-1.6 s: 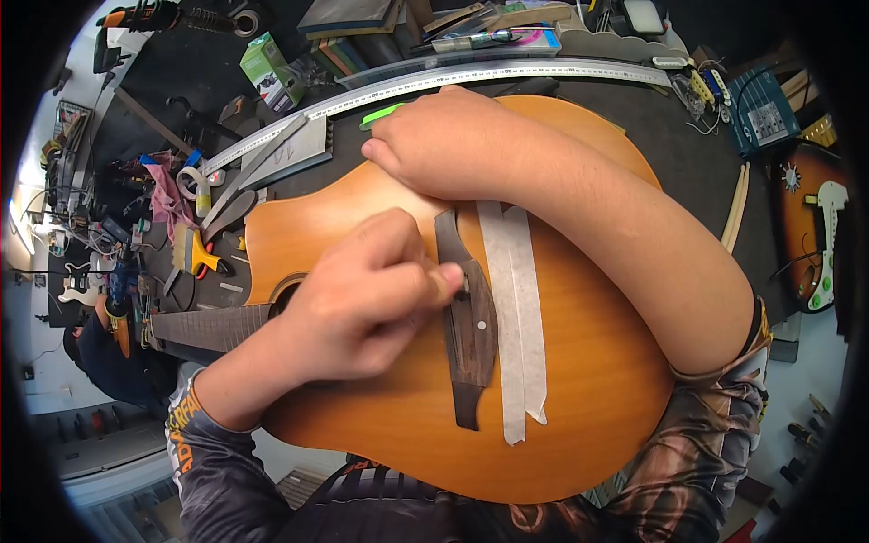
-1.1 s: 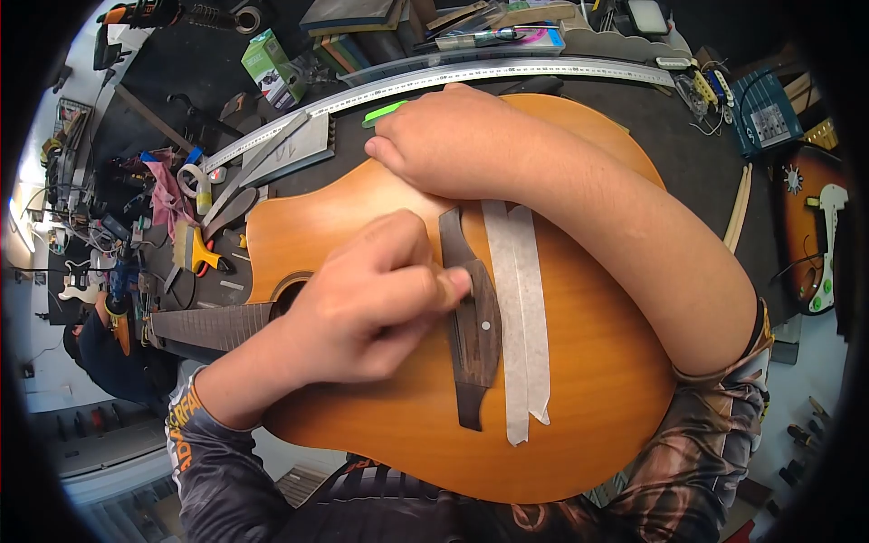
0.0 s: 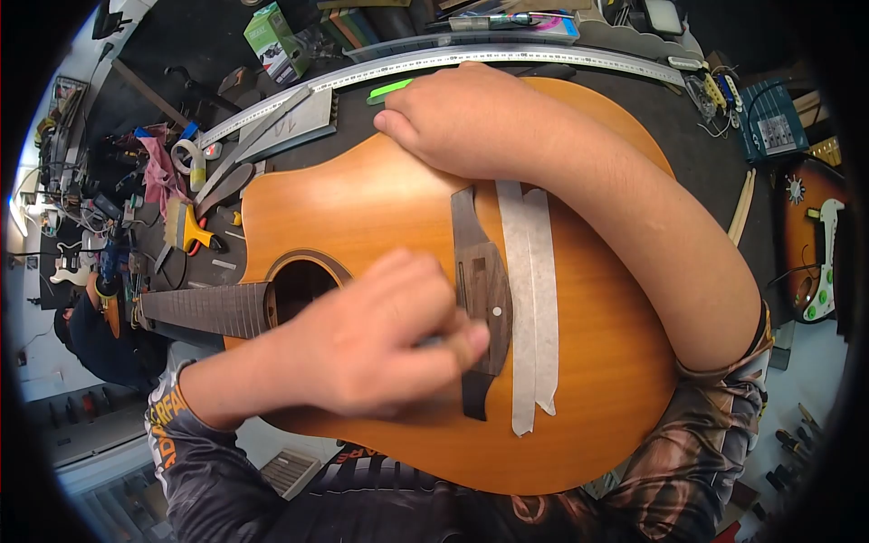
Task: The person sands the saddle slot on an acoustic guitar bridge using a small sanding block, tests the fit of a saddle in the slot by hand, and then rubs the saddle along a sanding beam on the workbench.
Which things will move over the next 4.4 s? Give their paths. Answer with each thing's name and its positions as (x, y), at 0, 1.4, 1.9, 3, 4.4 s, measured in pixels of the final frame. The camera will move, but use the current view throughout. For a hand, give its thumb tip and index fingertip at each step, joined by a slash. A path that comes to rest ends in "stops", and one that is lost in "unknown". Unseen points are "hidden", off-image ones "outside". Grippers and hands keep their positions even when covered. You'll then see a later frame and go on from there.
small grey sanding block: (432, 339) (466, 323) (473, 291) (474, 342) (475, 356)
left hand: (454, 355)/(466, 350) (445, 330)/(465, 324) (443, 302)/(453, 302) (438, 345)/(430, 353) (437, 355)/(440, 361)
right hand: (384, 118)/(419, 132) (486, 326)/(496, 315) (491, 302)/(493, 288) (496, 344)/(488, 335) (498, 356)/(485, 346)

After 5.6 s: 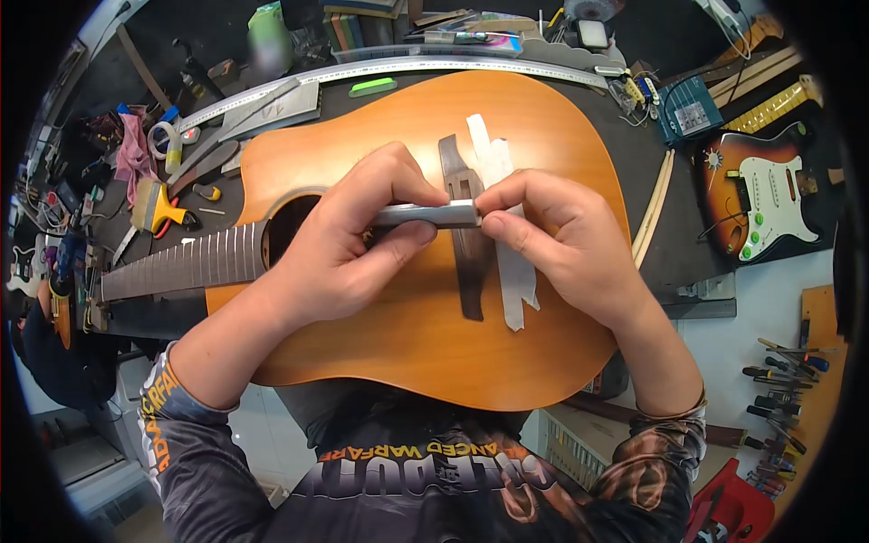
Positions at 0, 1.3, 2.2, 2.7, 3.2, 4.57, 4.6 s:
small grey sanding block: (426, 214) (427, 212) (474, 240) (474, 245) (469, 234) (454, 175) (456, 175)
left hand: (419, 228)/(434, 210) (427, 222)/(427, 210) (455, 255)/(444, 254) (452, 252)/(437, 259) (448, 240)/(423, 243) (437, 183)/(419, 186) (436, 183)/(419, 185)
right hand: (488, 223)/(477, 212) (472, 223)/(476, 203) (485, 252)/(491, 234) (485, 254)/(488, 234) (483, 241)/(479, 221) (466, 187)/(474, 172) (466, 187)/(474, 172)

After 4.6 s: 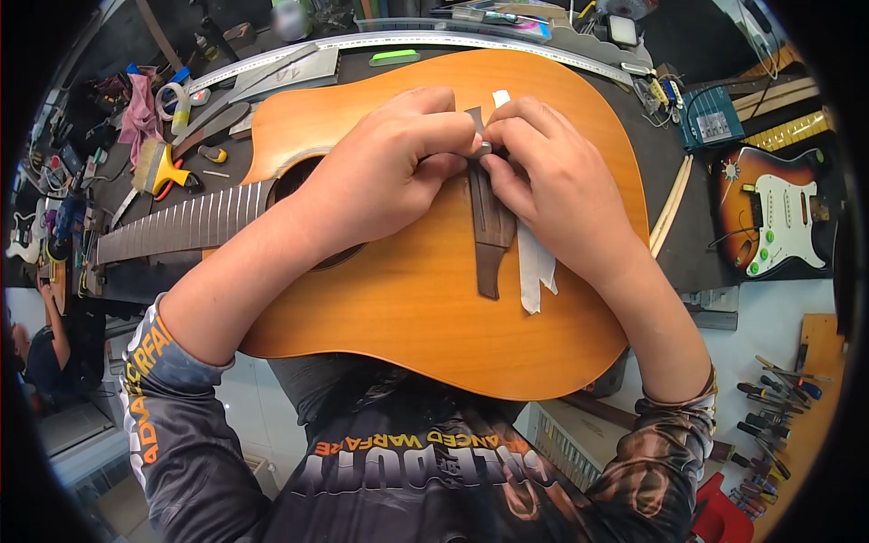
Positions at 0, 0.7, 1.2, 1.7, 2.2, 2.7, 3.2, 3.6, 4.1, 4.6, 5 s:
small grey sanding block: (482, 148) (485, 161) (487, 161) (307, 94) (229, 111) (240, 147) stops
thin cream guitar saddle: (216, 172) (216, 172) (216, 172) (216, 172) (216, 172) (209, 139) (204, 94) (406, 160) (471, 191) (477, 201) (429, 186)
left hand: (461, 154)/(443, 155) (460, 168)/(448, 162) (465, 172)/(463, 169) (316, 109)/(340, 82) (230, 115)/(237, 102) (211, 176)/(211, 173) (200, 106)/(200, 109) (403, 154)/(410, 146) (441, 191)/(477, 180) (460, 196)/(484, 189) (423, 190)/(425, 114)
right hand: (492, 163)/(502, 147) (500, 166)/(509, 157) (500, 177)/(508, 165) (627, 211)/(633, 146) (682, 241)/(679, 232) (665, 241)/(665, 234) stops

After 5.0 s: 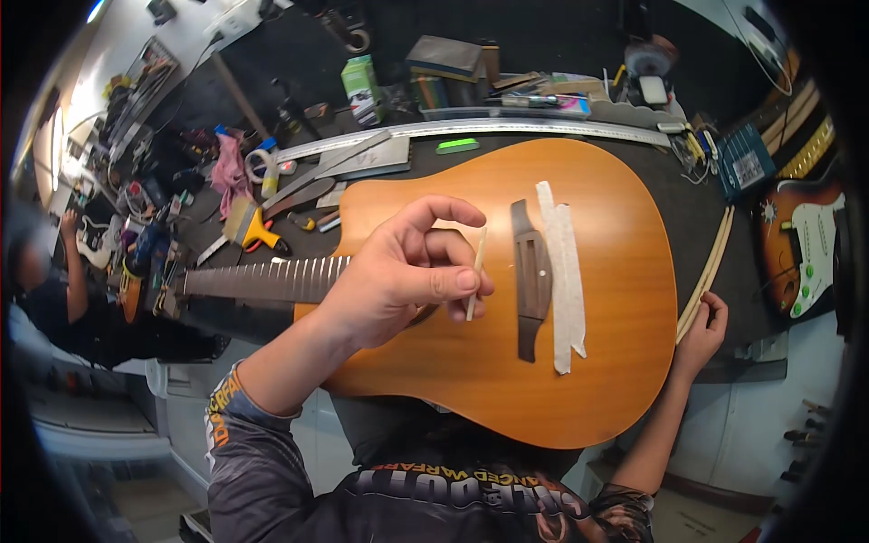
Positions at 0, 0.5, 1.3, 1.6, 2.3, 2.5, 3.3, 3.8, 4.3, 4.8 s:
thin cream guitar saddle: (477, 273) (460, 306) (528, 279) (527, 278) (523, 281) (524, 280) (512, 274) (521, 268) (518, 282) (513, 279)
left hand: (468, 279)/(473, 217) (450, 308)/(467, 251) (509, 257)/(514, 250) (480, 279)/(509, 259) (476, 289)/(513, 268) (471, 294)/(515, 265) (459, 305)/(516, 289) (477, 301)/(512, 281) (488, 304)/(512, 282) (492, 299)/(511, 282)
right hand: (707, 302)/(704, 295) (738, 281)/(739, 268) (533, 319)/(552, 328) (532, 305)/(546, 312) (532, 309)/(548, 305) (546, 286)/(551, 276) (547, 233)/(527, 237) (576, 229)/(553, 234) (549, 240)/(538, 234) (555, 240)/(544, 235)

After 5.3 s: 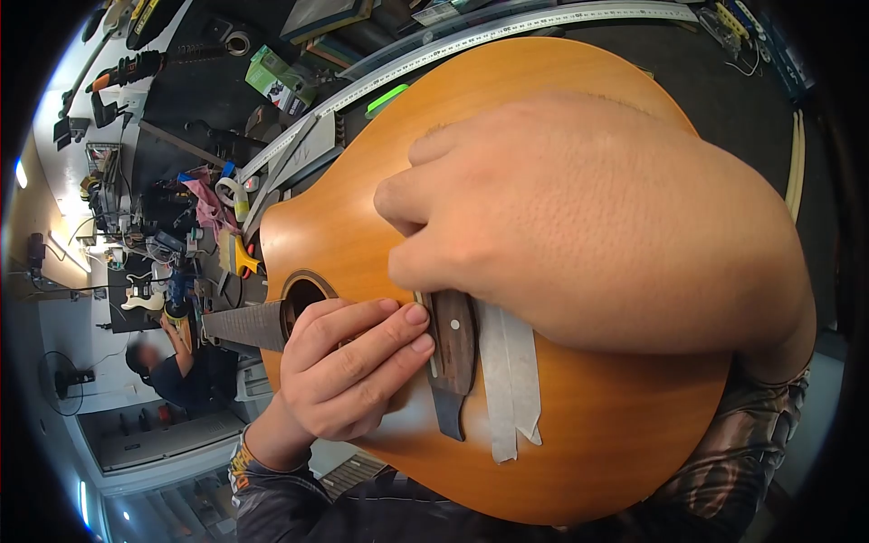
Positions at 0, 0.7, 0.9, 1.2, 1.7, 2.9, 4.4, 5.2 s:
thin cream guitar saddle: (426, 333) (425, 325) (427, 333) (423, 323) (420, 326) hidden (219, 356) (213, 323)
left hand: (400, 362)/(420, 337) (410, 366)/(432, 355) (417, 381)/(434, 390) (393, 397)/(439, 387) (392, 391)/(444, 393) (246, 392)/(257, 383) (233, 348)/(228, 361) (233, 316)/(217, 332)
right hand: (502, 288)/(478, 283) (496, 260)/(466, 263) (501, 262)/(473, 264) (488, 251)/(451, 246) (435, 279)/(444, 267) (679, 476)/(720, 449) (487, 373)/(483, 365) (412, 372)/(410, 370)

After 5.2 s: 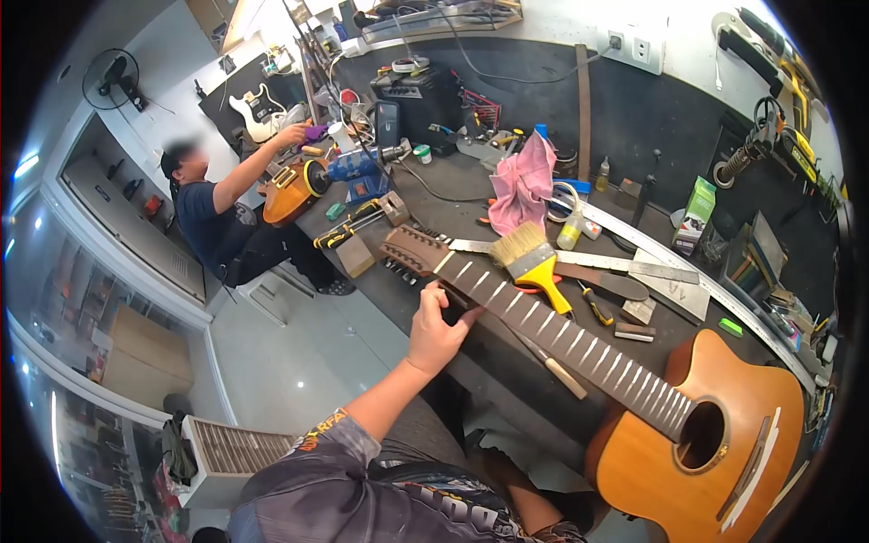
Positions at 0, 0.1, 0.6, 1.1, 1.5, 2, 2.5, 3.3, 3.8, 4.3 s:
thin cream guitar saddle: (443, 286) (442, 290) (444, 284) (445, 278) (393, 330) (420, 388) (403, 391) (410, 403) outside (531, 467)
long sanding beam with reddish sandpaper: hidden hidden hidden hidden (173, 202) (173, 202) (173, 202) (190, 273) (396, 393) (461, 362)
left hand: (478, 310)/(442, 302) (478, 311)/(440, 304) (481, 295)/(454, 283) (472, 302)/(446, 291) (388, 335)/(400, 346) (413, 399)/(428, 401) (291, 315)/(276, 305) (187, 259)/(177, 256) (411, 419)/(451, 401) (489, 411)/(527, 393)
right hand: (480, 456)/(474, 451) (478, 455)/(474, 449) (475, 440)/(480, 432) (536, 418)/(533, 411) (555, 408)/(555, 400) (423, 404)/(425, 390) (410, 382)/(409, 382) (423, 398)/(419, 394) outside (541, 468)/(555, 465)

